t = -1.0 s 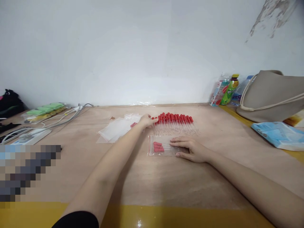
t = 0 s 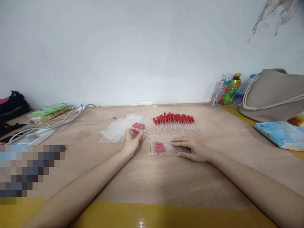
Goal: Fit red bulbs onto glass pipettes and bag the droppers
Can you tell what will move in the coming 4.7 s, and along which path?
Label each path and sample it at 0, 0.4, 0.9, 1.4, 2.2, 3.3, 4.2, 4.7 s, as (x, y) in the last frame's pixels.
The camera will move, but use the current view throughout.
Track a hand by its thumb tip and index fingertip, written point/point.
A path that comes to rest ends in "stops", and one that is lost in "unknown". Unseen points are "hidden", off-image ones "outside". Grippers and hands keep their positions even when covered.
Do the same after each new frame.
glass dropper with red bulb: (143, 135) (156, 141) (160, 140) (164, 142) (164, 143) (164, 143) (164, 143) hidden
glass dropper with red bulb: hidden hidden hidden hidden (156, 126) (156, 125) (146, 133) (157, 139)
left hand: (143, 132)/(136, 129) (148, 140)/(149, 133) (154, 145)/(152, 143) (152, 146)/(158, 141) (154, 143)/(156, 145) (156, 121)/(156, 120) (142, 129)/(137, 129) (149, 140)/(148, 136)

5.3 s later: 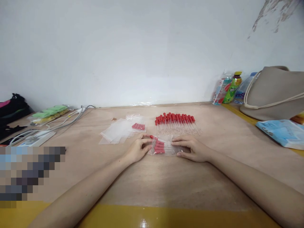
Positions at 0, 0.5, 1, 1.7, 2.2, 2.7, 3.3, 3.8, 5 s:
clear zip bag: (166, 146) (166, 146) (166, 145) (166, 146) (167, 144) (166, 145) (165, 146) (164, 147) (138, 125)
left hand: (151, 146)/(156, 141) (150, 146)/(156, 141) (151, 141)/(152, 138) (151, 140)/(152, 139) (152, 142)/(157, 136) (151, 143)/(155, 138) (151, 145)/(155, 139) (151, 140)/(149, 131) (142, 123)/(140, 120)
right hand: (178, 156)/(171, 145) (179, 155)/(172, 143) (179, 154)/(173, 145) (179, 154)/(172, 146) (179, 155)/(174, 135) (179, 156)/(174, 136) (178, 154)/(173, 143) (179, 157)/(171, 144) (180, 160)/(172, 146)

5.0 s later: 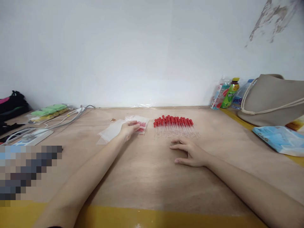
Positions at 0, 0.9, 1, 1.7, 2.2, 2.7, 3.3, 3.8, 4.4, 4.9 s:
clear zip bag: (113, 131) (119, 126) (131, 126) (169, 151) stops
glass dropper with red bulb: hidden hidden hidden hidden hidden (157, 128) (156, 127) (139, 138) (145, 142) (141, 141)
left hand: (141, 125)/(139, 122) (116, 128)/(118, 129) (129, 133)/(133, 131) (152, 154)/(158, 150) (155, 162)/(164, 153) (151, 132)/(151, 133) (157, 124)/(152, 117) (137, 134)/(134, 127) (143, 140)/(138, 136) (138, 138)/(134, 133)
right hand: (177, 163)/(170, 149) (177, 161)/(171, 147) (177, 151)/(173, 141) (175, 155)/(168, 148) (175, 157)/(168, 147) (176, 158)/(169, 144) (176, 158)/(169, 144) unknown

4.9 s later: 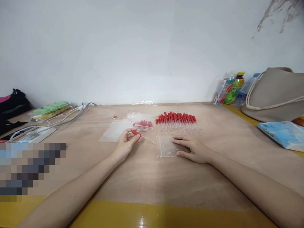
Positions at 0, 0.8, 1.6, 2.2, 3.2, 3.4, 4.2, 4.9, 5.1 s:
glass dropper with red bulb: (144, 137) (172, 149) (167, 149) stops
glass dropper with red bulb: hidden hidden (158, 126) (158, 125) (139, 133) (142, 136) (156, 146) (165, 149) (165, 149)
left hand: (141, 135)/(136, 130) (165, 149)/(169, 146) (155, 148)/(158, 148) (159, 126)/(159, 122) (140, 131)/(133, 127) (143, 133)/(135, 128) (152, 149)/(149, 146) (147, 135)/(147, 133) (154, 126)/(154, 125)

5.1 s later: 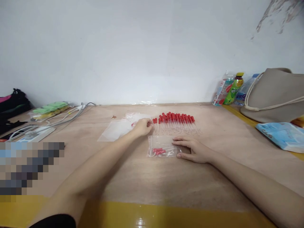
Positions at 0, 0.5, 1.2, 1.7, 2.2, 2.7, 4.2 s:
glass dropper with red bulb: (154, 126) (155, 126) (140, 136) (158, 144) (160, 145) (164, 146) (163, 148)
left hand: (152, 126)/(153, 126) (159, 117)/(156, 118) (135, 129)/(133, 131) (153, 148)/(150, 144) (152, 145)/(151, 141) (155, 150)/(151, 148) (147, 141)/(150, 127)

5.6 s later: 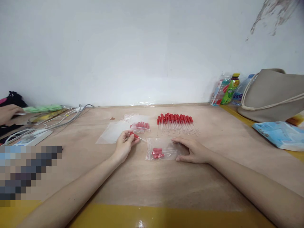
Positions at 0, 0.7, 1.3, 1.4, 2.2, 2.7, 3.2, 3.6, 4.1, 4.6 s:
glass dropper with red bulb: (140, 138) (159, 146) (164, 147) (164, 147) (164, 147) (164, 147) (164, 147) hidden hidden hidden
glass dropper with red bulb: (158, 127) (158, 127) (158, 127) (158, 126) (136, 134) (140, 138) (150, 144) (158, 145) (159, 146) (162, 146)
left hand: (136, 133)/(134, 131) (151, 147)/(148, 141) (154, 127)/(155, 123) (156, 125)/(157, 121) (135, 132)/(128, 125) (141, 137)/(132, 132) (144, 144)/(144, 139) (150, 145)/(147, 141) (148, 147)/(147, 142) (148, 148)/(147, 139)

